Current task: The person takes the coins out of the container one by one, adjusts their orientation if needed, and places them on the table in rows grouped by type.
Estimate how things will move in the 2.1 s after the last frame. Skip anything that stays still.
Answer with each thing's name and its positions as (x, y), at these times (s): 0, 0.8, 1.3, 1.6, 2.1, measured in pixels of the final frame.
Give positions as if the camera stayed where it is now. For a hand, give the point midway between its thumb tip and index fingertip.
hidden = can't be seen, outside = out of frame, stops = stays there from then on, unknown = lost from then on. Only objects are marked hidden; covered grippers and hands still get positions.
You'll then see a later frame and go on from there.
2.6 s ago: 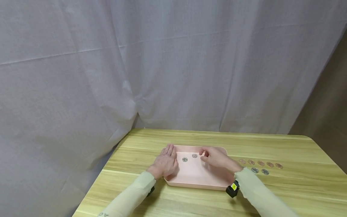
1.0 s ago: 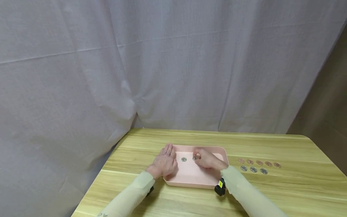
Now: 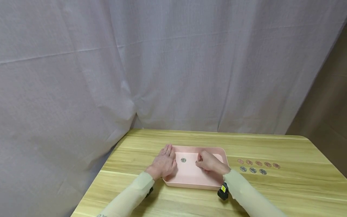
silver coin: (197, 162) (204, 163) (211, 161) (216, 160) (228, 160)
right hand: (203, 163) (209, 162) (216, 160) (221, 159) (232, 160)

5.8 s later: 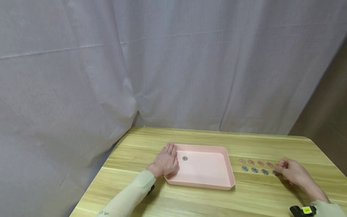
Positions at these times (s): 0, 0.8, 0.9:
right hand: (280, 166) (250, 158) (246, 157)

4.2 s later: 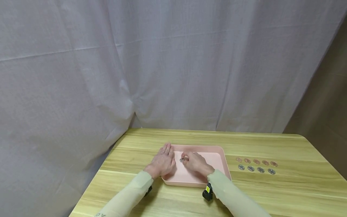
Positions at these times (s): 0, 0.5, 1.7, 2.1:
silver coin: (182, 160) (183, 163) (192, 164) (198, 163)
right hand: (188, 160) (189, 163) (198, 163) (204, 163)

